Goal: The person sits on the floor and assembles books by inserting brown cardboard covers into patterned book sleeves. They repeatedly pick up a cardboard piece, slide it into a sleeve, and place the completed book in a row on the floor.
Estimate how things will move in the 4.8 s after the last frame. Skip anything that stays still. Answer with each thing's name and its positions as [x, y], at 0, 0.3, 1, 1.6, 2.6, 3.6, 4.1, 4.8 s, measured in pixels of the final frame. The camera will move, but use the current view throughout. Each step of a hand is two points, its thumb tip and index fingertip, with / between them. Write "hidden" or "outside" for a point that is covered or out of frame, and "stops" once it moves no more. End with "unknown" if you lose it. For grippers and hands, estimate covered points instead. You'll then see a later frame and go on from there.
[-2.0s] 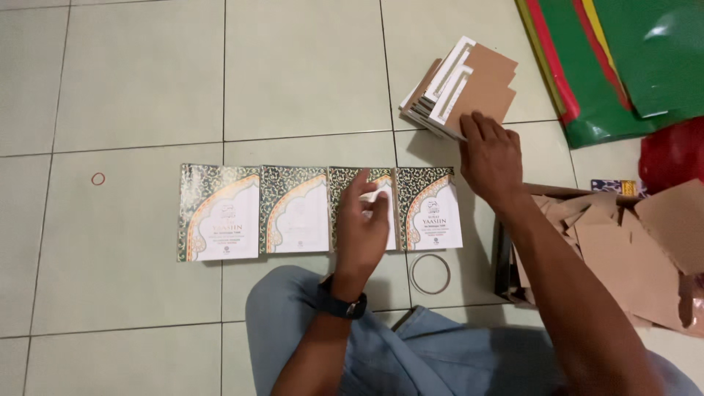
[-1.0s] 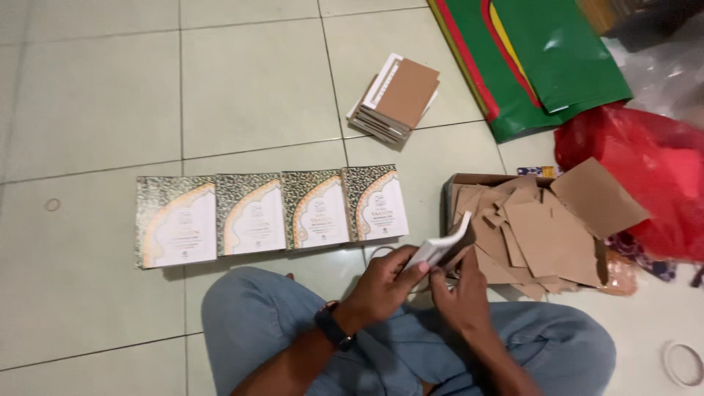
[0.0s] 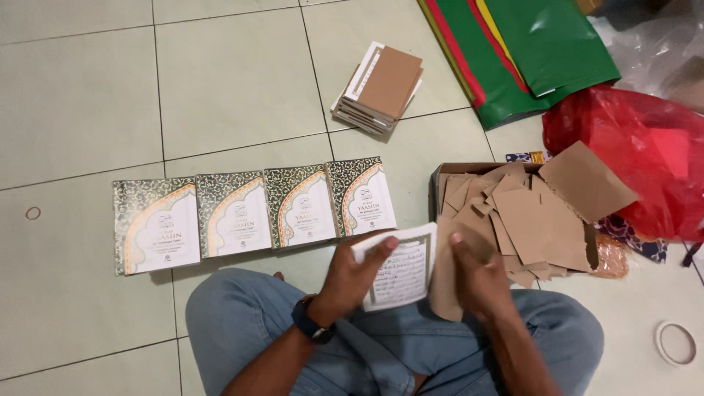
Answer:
patterned Yaasiin booklet: [397, 267] [396, 263] [380, 243] [436, 253] [397, 245] [360, 220] [391, 232] [377, 259]
brown cardboard piece: [459, 264] [464, 257] [535, 226] [541, 214] [541, 214] [541, 214] hidden hidden
brown cardboard piece: hidden hidden hidden hidden [455, 256] [512, 237] [539, 203] [539, 203]
left hand: [394, 246]/[402, 239] [384, 251]/[397, 239] [344, 229]/[355, 208] [382, 249]/[383, 238] [374, 246]/[385, 237] [310, 239]/[314, 224] [364, 243]/[352, 230] [361, 261]/[368, 241]
right hand: [443, 236]/[464, 248] [463, 227]/[466, 236] [558, 246]/[534, 244] [446, 268]/[445, 256] [457, 236]/[455, 243] [550, 246]/[533, 240] [414, 264]/[432, 228] [438, 242]/[446, 221]

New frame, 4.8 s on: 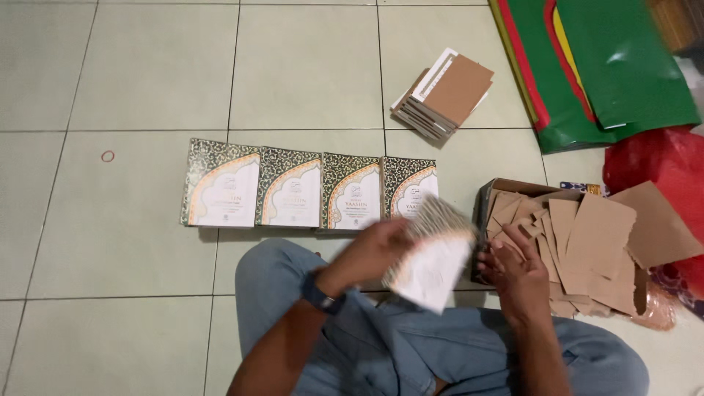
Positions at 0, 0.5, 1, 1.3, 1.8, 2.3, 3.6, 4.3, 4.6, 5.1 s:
patterned Yaasiin booklet: [431, 254] [350, 184] [353, 189] stops
patterned Yaasiin booklet: [453, 86] [453, 86] [453, 86] [453, 86] [453, 86] [453, 86] [430, 181] [452, 235] [442, 244] [431, 247]
brown cardboard piece: [460, 89] [460, 89] [460, 89] [460, 89] [460, 89] [460, 89] [438, 176] [504, 255] [505, 255] [521, 255]
left hand: [419, 252]/[426, 235] [329, 181]/[323, 162] [329, 200]/[321, 180] [327, 198]/[323, 179] [323, 199]/[321, 183] [326, 202]/[321, 185] [374, 169]/[410, 175] [436, 228]/[444, 230] [422, 219]/[430, 232] [397, 225]/[411, 231]
right hand: [497, 249]/[505, 231] [492, 253]/[496, 240] [485, 252]/[488, 239] [483, 252]/[487, 239] [476, 253]/[480, 241] [433, 265]/[440, 240] [468, 222]/[449, 202] [496, 240]/[494, 271] [495, 242]/[489, 269] [505, 239]/[489, 249]

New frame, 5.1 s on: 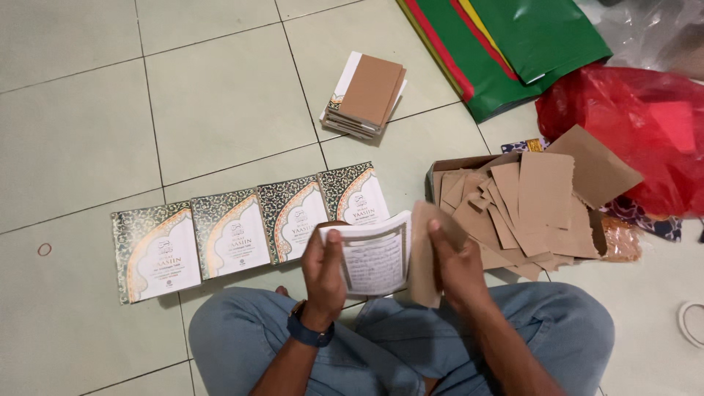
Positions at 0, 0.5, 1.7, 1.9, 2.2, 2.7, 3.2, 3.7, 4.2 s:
patterned Yaasiin booklet: [372, 255] [340, 248] [387, 257] [390, 253] [376, 252] [333, 235] [370, 230] [390, 258] [215, 229]
brown cardboard piece: [433, 252] [470, 228] [477, 210] [477, 210] [477, 210] [477, 210] hidden hidden hidden
brown cardboard piece: hidden hidden [402, 241] [424, 250] [435, 254] [486, 223] [464, 203] stops
left hand: [328, 245]/[346, 246] [277, 241]/[287, 223] [376, 250]/[391, 270] [386, 257]/[389, 263] [346, 227]/[363, 218] [272, 230]/[288, 209] [327, 228]/[327, 226] [367, 264]/[369, 244] [174, 242]/[186, 235]
right hand: [436, 229]/[428, 242] [480, 210]/[480, 228] [393, 262]/[411, 216] [426, 258]/[421, 260] [436, 233]/[433, 233] [512, 219]/[506, 236] [398, 253]/[414, 224] [423, 233]/[426, 214] [407, 239]/[408, 228]

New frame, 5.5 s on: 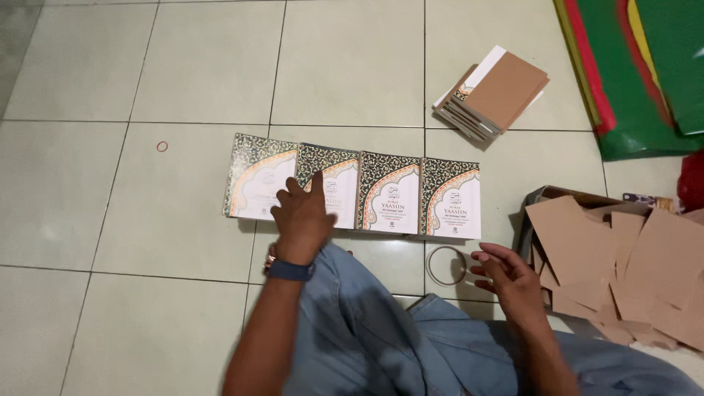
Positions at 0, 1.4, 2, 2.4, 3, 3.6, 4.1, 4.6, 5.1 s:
left hand: [331, 225]/[318, 181] [318, 207]/[326, 188] [251, 180]/[231, 162] [247, 179]/[226, 161] [249, 180]/[230, 160] [273, 246]/[307, 158] [273, 241]/[314, 162] [274, 241]/[314, 168] [317, 248]/[353, 173]
right hand: [484, 263]/[481, 253] [471, 265]/[475, 256] [474, 266]/[472, 257] [473, 265]/[471, 257] [470, 265]/[468, 258] [466, 267]/[465, 260] [459, 267]/[458, 263] stops

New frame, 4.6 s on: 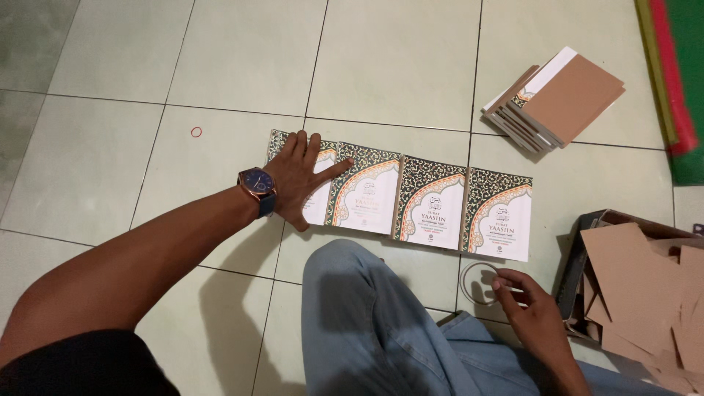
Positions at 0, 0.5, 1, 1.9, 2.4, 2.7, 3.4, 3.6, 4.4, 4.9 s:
patterned Yaasiin booklet: [568, 96] [568, 96] [568, 96] [568, 96] [568, 96] [568, 96] [568, 96] [568, 96] [553, 171] [543, 280]
brown cardboard piece: [574, 99] [574, 99] [574, 99] [574, 99] [574, 99] [574, 99] [574, 99] [574, 99] [566, 156] [570, 281]
left hand: [304, 240]/[353, 167] [347, 250]/[393, 176] [346, 246]/[401, 170] [384, 235]/[364, 223] [381, 228]/[357, 211] [385, 223]/[364, 209] [380, 224]/[356, 218] [394, 242]/[367, 227] [461, 230]/[481, 216] [528, 297]/[531, 294]
right hand: [497, 289]/[496, 284] [497, 293]/[496, 284] [493, 294]/[493, 285] [362, 145]/[367, 158] [358, 141]/[369, 163] [359, 136]/[368, 161] [351, 137]/[369, 158] [402, 118]/[410, 107] [573, 225]/[547, 193] [557, 306]/[576, 257]

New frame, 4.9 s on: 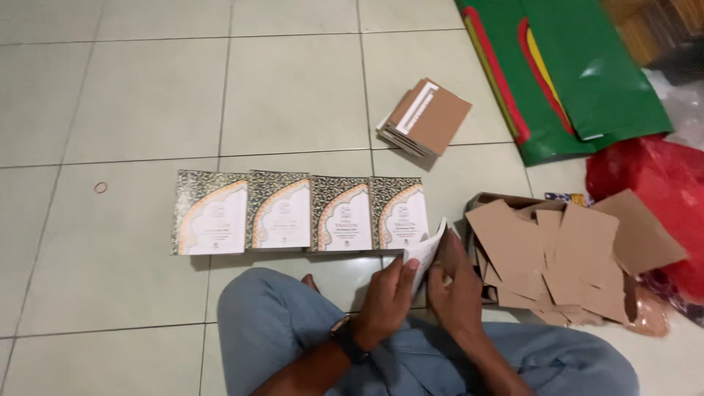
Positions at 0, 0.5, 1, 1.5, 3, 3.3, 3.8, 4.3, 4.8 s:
patterned Yaasiin booklet: [427, 254] [421, 259] [419, 258] [401, 254] [431, 277] [418, 280] [405, 272] [385, 257] [405, 273]
brown cardboard piece: [449, 251] [483, 266] [492, 262] [492, 261] [540, 219] stops
brown cardboard piece: hidden hidden hidden hidden [441, 270] [431, 274] [462, 275] [504, 258] [512, 251]
left hand: [414, 269]/[421, 269] [416, 257]/[407, 243] [409, 257]/[406, 248] [382, 250]/[381, 244] [430, 268]/[425, 231] [412, 265]/[415, 242] [378, 251]/[366, 232] [323, 233]/[321, 223] [355, 241]/[360, 234]
right hand: [443, 273]/[451, 231] [476, 248]/[485, 280] [489, 245]/[482, 242] [486, 244]/[479, 243] [454, 255]/[459, 239] [417, 281]/[428, 243] [462, 253]/[456, 258] [522, 247]/[514, 260] [543, 264]/[507, 263]

